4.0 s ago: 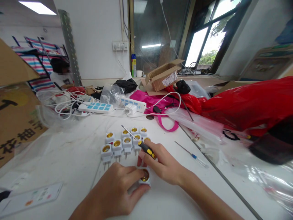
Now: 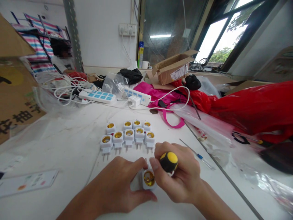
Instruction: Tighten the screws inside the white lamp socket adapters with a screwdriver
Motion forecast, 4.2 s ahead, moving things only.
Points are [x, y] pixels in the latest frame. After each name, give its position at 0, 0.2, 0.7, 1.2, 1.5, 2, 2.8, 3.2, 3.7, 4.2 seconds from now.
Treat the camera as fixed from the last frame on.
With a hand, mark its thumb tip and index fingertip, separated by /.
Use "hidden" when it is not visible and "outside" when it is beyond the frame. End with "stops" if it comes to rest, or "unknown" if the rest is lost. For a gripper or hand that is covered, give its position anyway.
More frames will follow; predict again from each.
black and yellow screwdriver: [167, 164] [167, 163] [166, 164] [165, 164] [163, 164] [169, 162] [166, 165] [165, 165] [176, 153] [162, 146]
left hand: [151, 198]/[147, 178] [151, 199]/[144, 180] [152, 198]/[146, 177] [151, 197]/[148, 177] [151, 196]/[147, 178] [151, 198]/[148, 175] [152, 198]/[146, 180] [155, 197]/[148, 176] outside/[147, 176] [115, 128]/[123, 138]
right hand: [157, 162]/[166, 169] [156, 161]/[165, 169] [155, 162]/[165, 170] [153, 163]/[160, 171] [152, 164]/[160, 172] [155, 159]/[163, 169] [157, 164]/[164, 171] [156, 163]/[164, 170] [169, 139]/[170, 151] [161, 140]/[158, 144]

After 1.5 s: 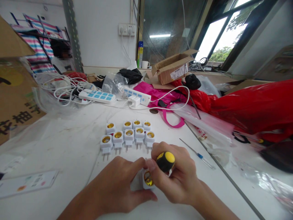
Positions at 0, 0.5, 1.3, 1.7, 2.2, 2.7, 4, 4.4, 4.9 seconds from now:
black and yellow screwdriver: [163, 163] [169, 161] [166, 164] [165, 165] [176, 153] [162, 146] [147, 163] [164, 146] [169, 136]
left hand: [151, 196]/[147, 178] [152, 197]/[148, 175] [153, 198]/[146, 179] [155, 197]/[148, 176] outside/[148, 175] [115, 128]/[123, 138] [119, 131]/[127, 137] [125, 134]/[132, 140] [131, 140]/[135, 137]
right hand: [152, 164]/[160, 171] [155, 159]/[163, 169] [157, 164]/[164, 171] [156, 163]/[164, 170] [169, 138]/[170, 150] [161, 139]/[158, 144] [142, 166]/[139, 165] [163, 141]/[158, 147] [167, 131]/[163, 136]

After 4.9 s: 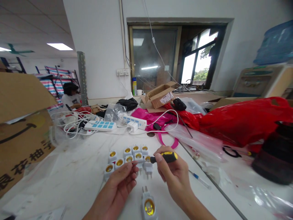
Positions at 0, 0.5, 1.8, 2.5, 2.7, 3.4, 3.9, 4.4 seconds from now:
black and yellow screwdriver: [157, 159] [156, 158] [157, 155] [156, 155] [156, 156] [157, 155] [156, 156] [165, 149]
left hand: [132, 167]/[135, 163] [141, 175]/[141, 176] [143, 187]/[142, 188] [148, 196]/[145, 201] [149, 198]/[144, 200] [150, 192]/[146, 199] [150, 190]/[149, 195] [151, 194]/[147, 179]
right hand: [155, 155]/[154, 160] [154, 149]/[155, 158] [153, 150]/[155, 137] [151, 152]/[155, 137] [152, 152]/[154, 137] [153, 152]/[155, 136] [153, 152]/[155, 137] [164, 143]/[167, 129]

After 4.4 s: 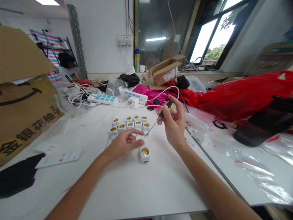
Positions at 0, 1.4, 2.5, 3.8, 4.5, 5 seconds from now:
black and yellow screwdriver: [163, 112] [153, 137] [152, 138] [145, 151] [147, 145] [149, 144]
white lamp socket adapter: [145, 153] [147, 160] stops
left hand: [147, 143]/[144, 137] [153, 180]/[148, 158] [153, 177]/[147, 158] [154, 171]/[145, 157] [154, 172]/[145, 157] [153, 175]/[147, 157]
right hand: [163, 107]/[168, 97] [151, 140]/[149, 122] [148, 144]/[146, 126] [149, 157]/[133, 146] [149, 150]/[137, 133] [152, 148]/[139, 134]

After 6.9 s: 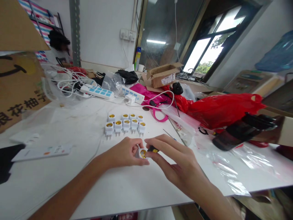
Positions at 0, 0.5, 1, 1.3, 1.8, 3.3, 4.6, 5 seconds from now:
black and yellow screwdriver: [152, 149] [155, 145] [158, 142] [158, 141] [158, 142] [157, 140] [158, 153] [161, 147]
left hand: [150, 166]/[141, 154] [150, 165]/[143, 155] [149, 160]/[144, 156] [149, 159]/[146, 156] [150, 160]/[146, 155] stops
right hand: [150, 154]/[143, 143] [152, 149]/[148, 138] [152, 146]/[151, 134] [160, 145]/[152, 132] [158, 143]/[152, 134] [159, 140]/[149, 129] [163, 157]/[160, 158] [157, 148]/[164, 151]

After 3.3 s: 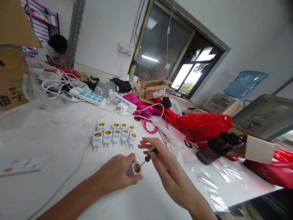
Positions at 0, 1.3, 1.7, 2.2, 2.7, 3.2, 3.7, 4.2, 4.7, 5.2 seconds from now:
black and yellow screwdriver: [150, 155] [148, 169] [151, 162] [148, 165] [151, 152] [150, 160] [151, 155] [148, 127] [143, 131] [138, 138]
left hand: [140, 178]/[134, 169] [140, 179]/[132, 170] [141, 177]/[132, 169] [141, 178]/[131, 169] [141, 178]/[131, 168] [141, 179]/[132, 168] [139, 180]/[131, 169] [138, 186]/[132, 166] [107, 122]/[116, 132] [117, 127]/[127, 139]
right hand: [151, 155]/[142, 142] [153, 174]/[151, 175] [148, 163]/[155, 166] [148, 171]/[150, 169] [143, 158]/[155, 159] [149, 164]/[149, 161] [143, 159]/[154, 160] [147, 122]/[152, 129] [144, 124]/[147, 132] [132, 132]/[135, 139]

